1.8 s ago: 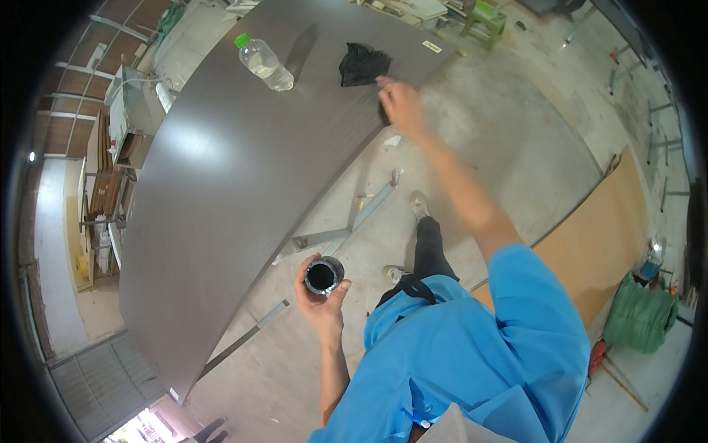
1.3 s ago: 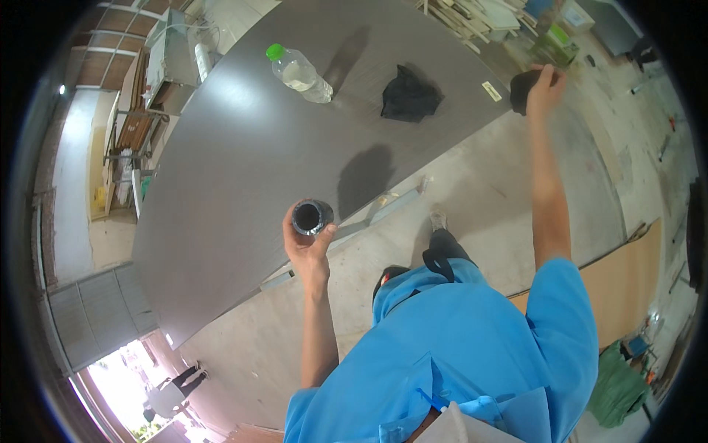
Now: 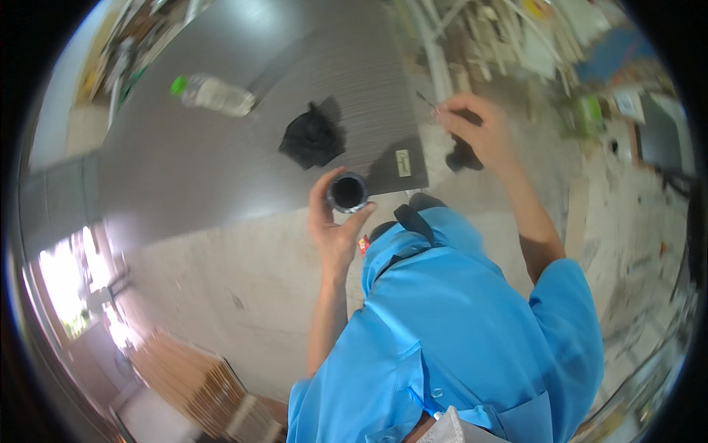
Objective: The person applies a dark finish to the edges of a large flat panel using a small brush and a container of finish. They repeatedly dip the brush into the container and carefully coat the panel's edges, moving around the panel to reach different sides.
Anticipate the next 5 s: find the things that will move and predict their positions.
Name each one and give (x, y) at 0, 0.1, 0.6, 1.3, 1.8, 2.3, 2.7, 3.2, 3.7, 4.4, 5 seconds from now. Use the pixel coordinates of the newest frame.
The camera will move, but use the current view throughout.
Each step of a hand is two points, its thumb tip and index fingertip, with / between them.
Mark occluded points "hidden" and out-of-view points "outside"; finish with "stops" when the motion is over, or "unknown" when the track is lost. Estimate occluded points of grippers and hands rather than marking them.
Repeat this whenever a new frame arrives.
small container of dark finish: (346, 192) (360, 204) (451, 272) (503, 232) (507, 171) (512, 191) (495, 219) (504, 223) (505, 224) stops
small thin brush: (426, 101) (416, 144) (467, 269) (531, 236) (526, 159) (528, 181) (474, 178) (430, 174) (430, 182) (430, 175) (429, 174)
black wiping cloth: (464, 151) (459, 176) hidden hidden hidden hidden (492, 164) (463, 173) (463, 178) (463, 167) (461, 164)
left hand: (375, 206)/(338, 172) (384, 215)/(344, 186) (464, 270)/(431, 272) (508, 234)/(488, 230) (514, 175)/(490, 168) (518, 196)/(498, 193) (512, 206)/(482, 221) (520, 210)/(491, 224) (522, 210)/(491, 225) (523, 215)/(494, 229) (524, 215)/(494, 230)
right hand: (437, 120)/(436, 112) (427, 154)/(424, 142) (485, 260)/(484, 262) (545, 222)/(548, 223) (542, 139)/(534, 143) (542, 167)/(534, 169) (488, 178)/(478, 173) (442, 176)/(433, 169) (439, 181)/(433, 177) (438, 171)/(434, 169) (434, 171)/(432, 168)

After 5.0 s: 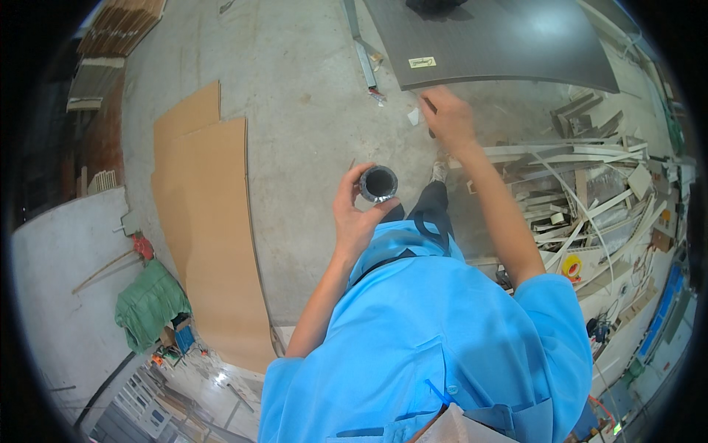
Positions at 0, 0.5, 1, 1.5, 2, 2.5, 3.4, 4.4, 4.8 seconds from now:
small container of dark finish: (378, 184) (354, 187) (342, 196) (364, 174) (367, 177) (369, 178) (366, 156) (363, 152) (359, 150)
small thin brush: (416, 94) (344, 103) (378, 120) (408, 98) (421, 94) (404, 100) (421, 91) stops
black wiping cloth: (431, 127) (403, 79) (421, 105) (417, 125) (421, 141) (414, 149) (407, 121) stops
left hand: (397, 201)/(373, 166) (379, 203)/(348, 168) (366, 208)/(332, 176) (387, 192)/(358, 153) (389, 196)/(362, 156) (392, 198)/(365, 157) (388, 176)/(362, 137) (385, 170)/(357, 132) (381, 168)/(354, 131)
right hand: (420, 99)/(423, 97) (366, 101)/(369, 100) (388, 117)/(389, 115) (411, 109)/(414, 108) (420, 103)/(424, 103) (406, 111)/(409, 109) (412, 95)/(420, 98) stops

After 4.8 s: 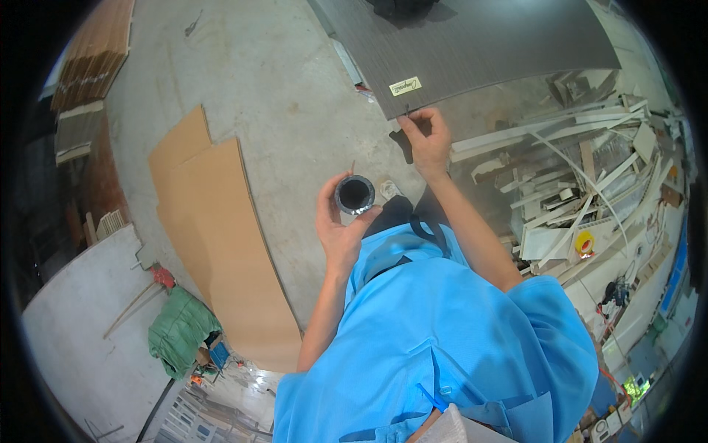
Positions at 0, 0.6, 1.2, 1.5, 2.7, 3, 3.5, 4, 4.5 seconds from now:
small container of dark finish: (354, 195) (358, 196) (358, 200) (356, 199) (374, 222) (374, 224) (377, 225) (380, 222) (382, 221)
small thin brush: (407, 111) (406, 111) (405, 107) (404, 107) (401, 118) (396, 119) (397, 118) (394, 114) (423, 105)
black wiping cloth: (403, 144) (400, 145) (398, 146) (400, 144) (405, 158) (406, 157) (407, 150) (407, 156) (423, 155)
left hand: (379, 209)/(345, 175) (383, 212)/(349, 177) (384, 214)/(349, 181) (382, 213)/(347, 180) (399, 235)/(365, 200) (399, 239)/(366, 205) (402, 240)/(370, 205) (405, 237)/(372, 201) (405, 236)/(373, 200)
right hand: (399, 117)/(411, 119) (398, 118)/(408, 119) (397, 115)/(407, 116) (398, 115)/(407, 115) (400, 129)/(402, 126) (397, 132)/(400, 128) (403, 123)/(406, 122) (404, 122)/(406, 119) (423, 110)/(428, 109)

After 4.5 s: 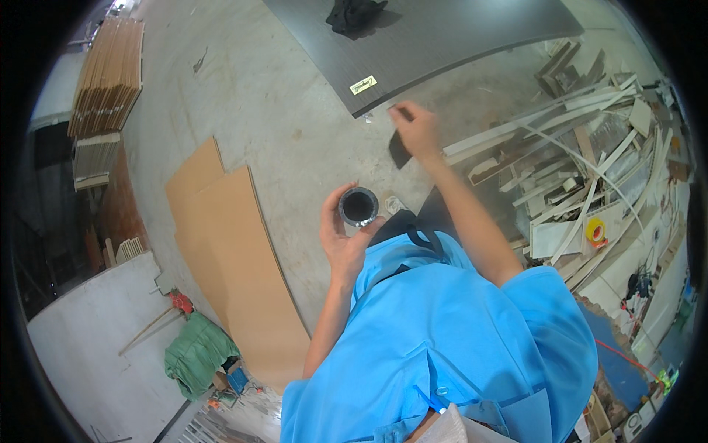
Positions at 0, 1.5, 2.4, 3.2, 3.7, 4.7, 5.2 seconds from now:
small container of dark finish: (357, 207) (367, 200) (385, 186) (396, 173) (412, 159) (424, 152) (443, 137)
small thin brush: (391, 104) (397, 101) (414, 92) (445, 81) (423, 89) (451, 79) (445, 77)
black wiping cloth: (398, 150) (407, 147) (420, 136) (442, 122) (440, 107) (465, 94) (456, 115)
left hand: (382, 221)/(347, 188) (391, 215)/(360, 179) (408, 203)/(377, 166) (422, 190)/(389, 152) (437, 178)/(405, 137) (450, 170)/(417, 130) (466, 158)/(435, 115)
right hand: (391, 108)/(397, 107) (397, 106)/(400, 105) (413, 100)/(414, 97) (439, 88)/(440, 88) (431, 96)/(434, 96) (452, 84)/(455, 84) (458, 79)/(459, 79)

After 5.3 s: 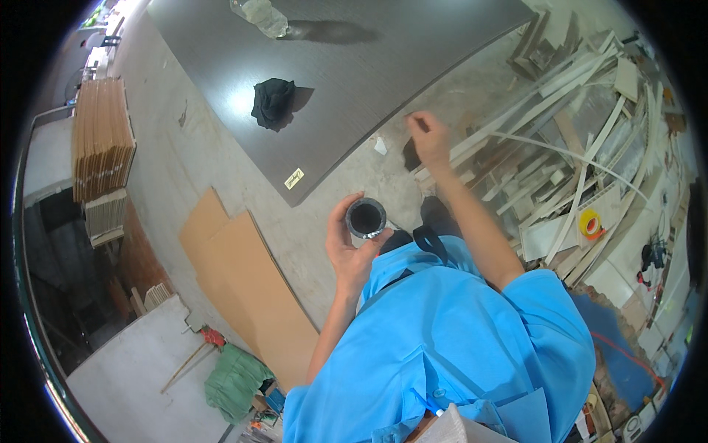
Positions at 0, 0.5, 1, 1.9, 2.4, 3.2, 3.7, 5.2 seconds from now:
small container of dark finish: (365, 218) (381, 200) (399, 184) (384, 210) (405, 199) (460, 162) (456, 166) hidden
small thin brush: (406, 113) (402, 110) (400, 113) (494, 95) (412, 101) (428, 95) (446, 79) (475, 61)
black wiping cloth: (410, 154) (421, 126) (419, 148) (491, 139) (430, 136) (443, 134) (458, 120) (484, 96)
left hand: (391, 233)/(357, 198) (407, 215)/(372, 179) (425, 200)/(390, 163) (407, 226)/(378, 189) (429, 212)/(395, 179) (483, 178)/(449, 141) (480, 181)/(446, 144) unknown
right hand: (401, 123)/(403, 122) (407, 119)/(408, 117) (411, 117)/(412, 113) (490, 107)/(494, 105) (424, 106)/(426, 103) (432, 103)/(434, 101) (444, 92)/(447, 92) (467, 72)/(470, 71)

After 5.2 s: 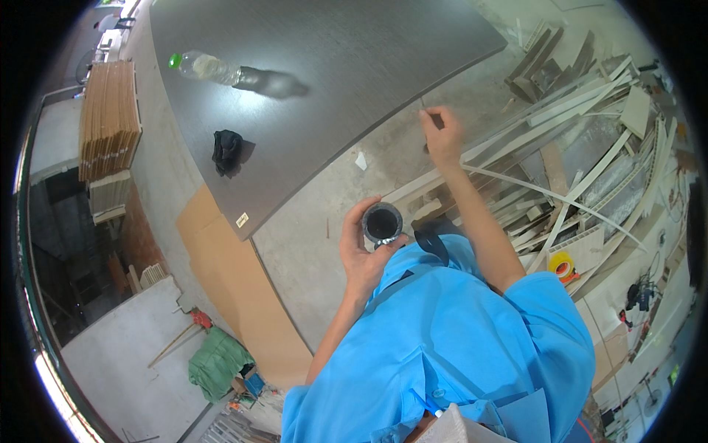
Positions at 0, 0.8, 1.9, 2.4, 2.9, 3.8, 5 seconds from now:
small container of dark finish: hidden (399, 218) (400, 211) (403, 209) (407, 205) (407, 205) (408, 198)
small thin brush: (423, 104) (412, 109) (404, 111) (442, 88) (427, 95) (455, 80) (449, 80)
black wiping cloth: (428, 144) (427, 121) (420, 124) (445, 132) (442, 110) (457, 121) (455, 120)
right hand: (412, 117)/(416, 116) (412, 116)/(417, 113) (413, 115)/(415, 113) (439, 96)/(442, 95) (432, 102)/(434, 99) (449, 90)/(452, 87) (453, 89)/(455, 86)

